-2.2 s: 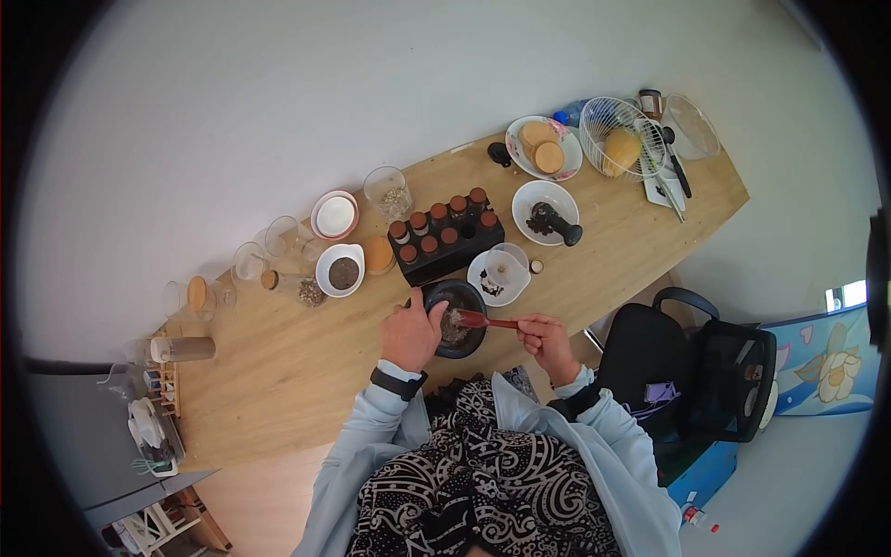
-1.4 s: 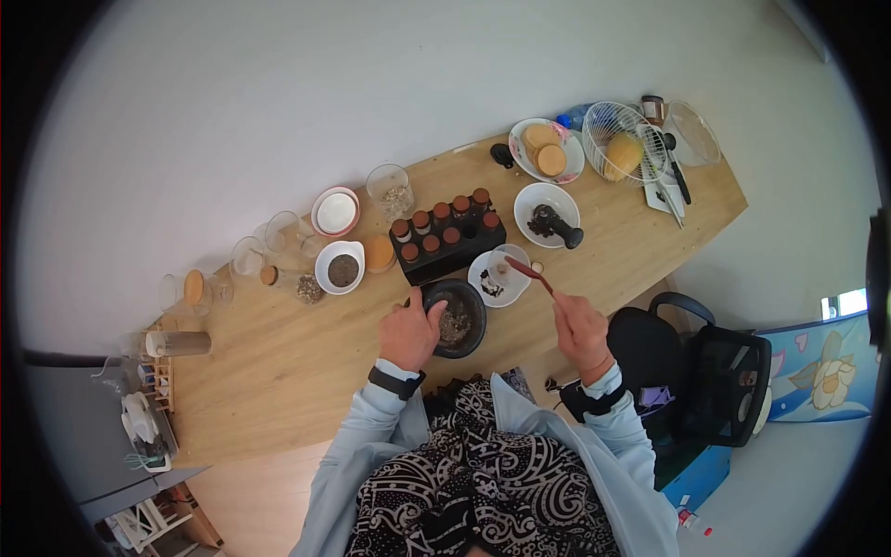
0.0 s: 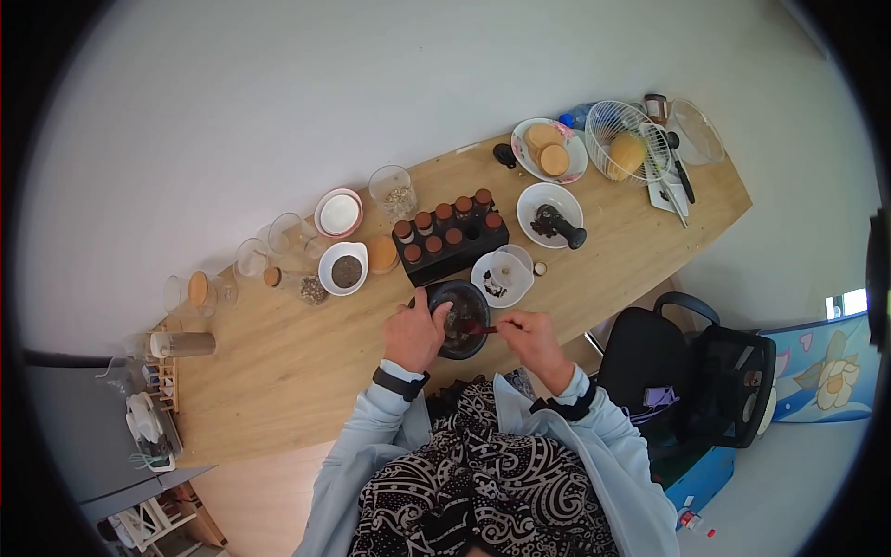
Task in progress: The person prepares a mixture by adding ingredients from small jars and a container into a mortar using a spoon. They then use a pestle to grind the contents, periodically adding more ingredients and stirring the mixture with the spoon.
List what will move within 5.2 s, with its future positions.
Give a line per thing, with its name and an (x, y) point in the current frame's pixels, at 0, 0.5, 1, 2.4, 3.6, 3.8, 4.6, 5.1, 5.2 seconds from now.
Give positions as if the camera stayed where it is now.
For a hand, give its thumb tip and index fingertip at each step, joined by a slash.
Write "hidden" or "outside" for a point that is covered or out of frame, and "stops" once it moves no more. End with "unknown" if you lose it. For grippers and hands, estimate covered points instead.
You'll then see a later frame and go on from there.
red-brown wooden spoon: (487, 330) (488, 324) (483, 323) (484, 312) (484, 323) (484, 323) (548, 282) (497, 316) (488, 311)
right hand: (505, 326)/(501, 325) (505, 320)/(499, 320) (505, 322)/(498, 319) (506, 340)/(496, 321) (502, 320)/(496, 319) (503, 321)/(495, 319) (573, 306)/(569, 296) (530, 344)/(521, 323) (513, 344)/(501, 322)

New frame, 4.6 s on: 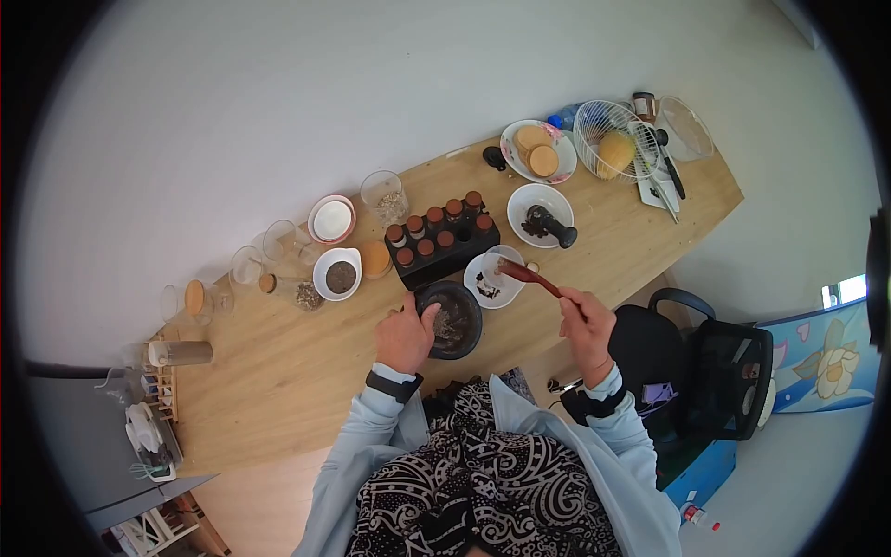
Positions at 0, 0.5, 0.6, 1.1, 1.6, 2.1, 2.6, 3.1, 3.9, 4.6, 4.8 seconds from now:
red-brown wooden spoon: (539, 280) (489, 315) (481, 311) (468, 331) (491, 321) (479, 328) (491, 326) (544, 281) (475, 335) (494, 319) (492, 323)
right hand: (564, 303)/(560, 293) (523, 342)/(513, 321) (507, 343)/(494, 321) (493, 349)/(476, 327) (507, 322)/(504, 321) (497, 324)/(490, 323) (521, 325)/(514, 324) (570, 303)/(567, 292) (502, 352)/(485, 337) (510, 319)/(505, 318) (508, 320)/(503, 321)

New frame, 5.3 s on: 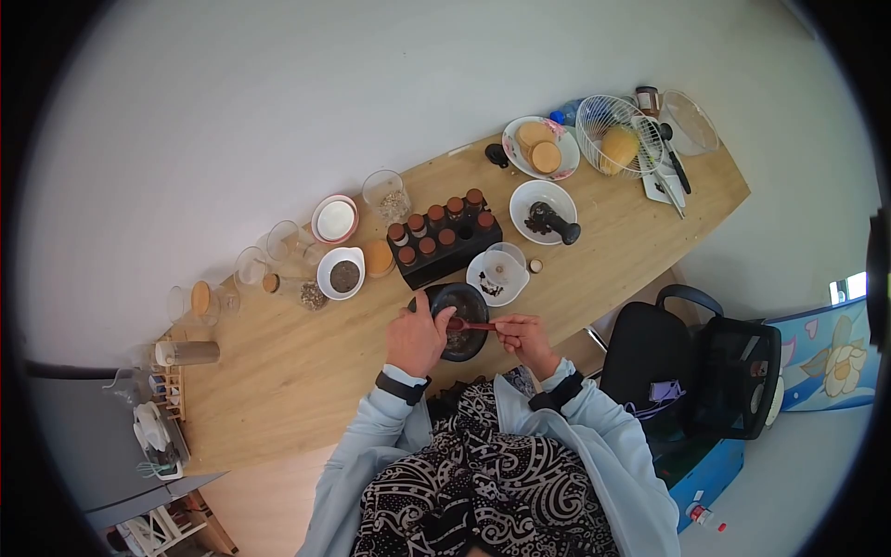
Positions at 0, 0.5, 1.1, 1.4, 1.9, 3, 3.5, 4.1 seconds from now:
red-brown wooden spoon: (483, 326) (491, 322) (535, 277) (529, 285) (479, 324) (484, 324) (486, 321) (541, 274)
right hand: (499, 323)/(492, 322) (523, 321)/(514, 320) (553, 306)/(555, 292) (551, 320)/(553, 303) (505, 348)/(488, 329) (500, 319)/(495, 319) (512, 319)/(504, 318) (564, 298)/(564, 287)

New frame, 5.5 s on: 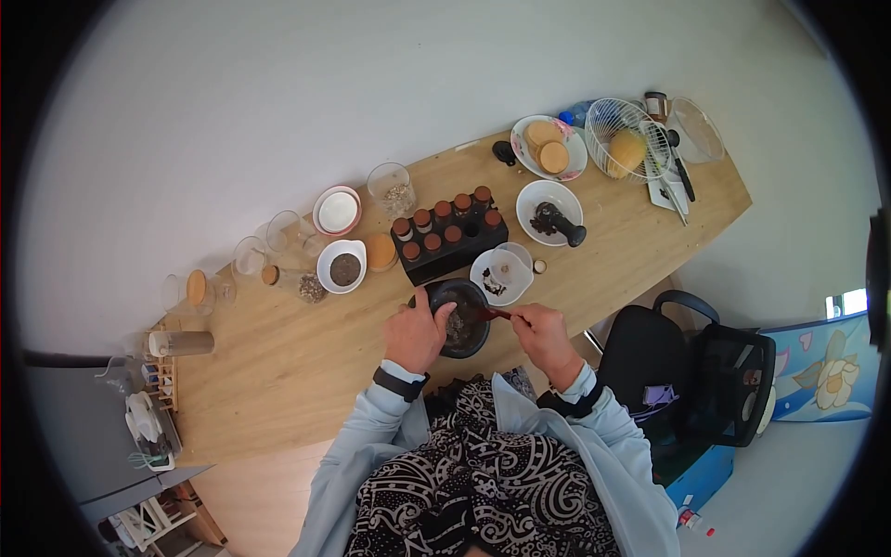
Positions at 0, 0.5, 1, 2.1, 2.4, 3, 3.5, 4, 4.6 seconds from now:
red-brown wooden spoon: (503, 315) (487, 323) (495, 320) (523, 316) (495, 324) (503, 319) (489, 326) (498, 321) (543, 278)
right hand: (515, 319)/(511, 314) (504, 319)/(498, 318) (521, 319)/(514, 316) (546, 328)/(544, 319) (511, 325)/(508, 324) (520, 320)/(515, 319) (504, 322)/(497, 322) (527, 321)/(519, 320) (562, 307)/(563, 294)

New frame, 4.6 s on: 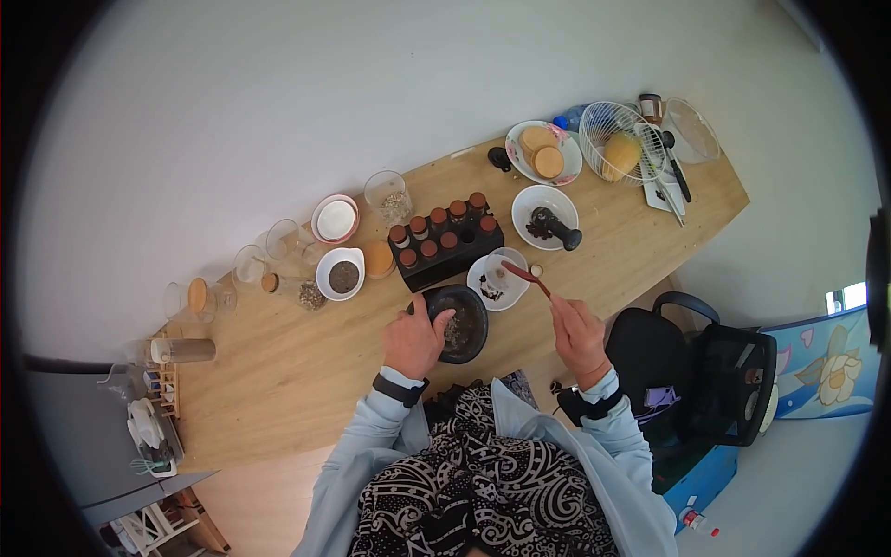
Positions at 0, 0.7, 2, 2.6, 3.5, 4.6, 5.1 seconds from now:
red-brown wooden spoon: (537, 281) (485, 331) (484, 329) (543, 291) (489, 337) (478, 330) (505, 320)
right hand: (557, 310)/(558, 297) (509, 351)/(494, 334) (503, 325)/(496, 324) (571, 306)/(565, 298) (506, 336)/(503, 335) (498, 327)/(491, 327) (538, 322)/(531, 321)

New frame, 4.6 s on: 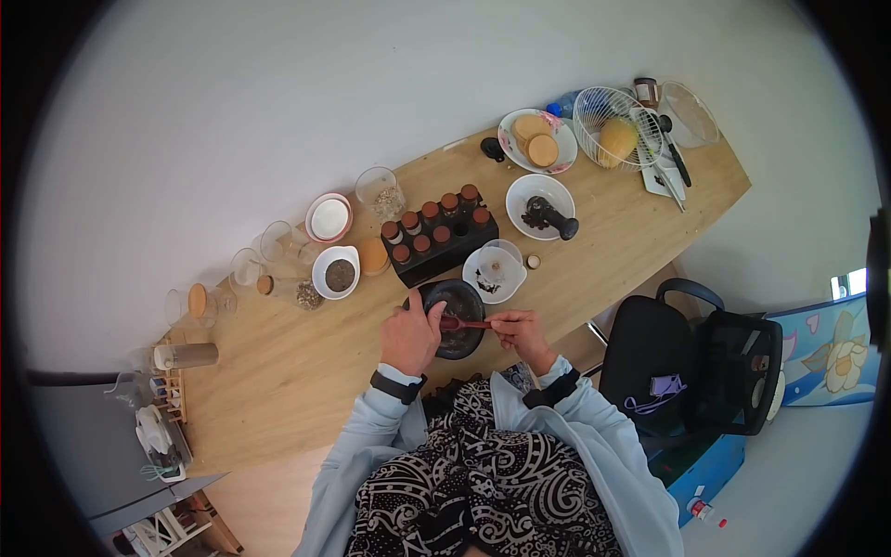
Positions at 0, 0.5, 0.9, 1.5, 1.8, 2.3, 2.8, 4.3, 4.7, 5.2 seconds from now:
red-brown wooden spoon: (475, 324) (500, 313) (534, 274) (485, 316) (479, 324) (480, 326) (489, 316) (538, 290) (537, 273) (483, 328)
right hand: (494, 320)/(488, 320) (534, 315)/(527, 313) (560, 302)/(556, 288) (501, 326)/(495, 314) (503, 341)/(486, 324) (505, 346)/(487, 328) (510, 333)/(501, 321) (570, 298)/(563, 294) (562, 308)/(558, 293) (506, 340)/(493, 330)

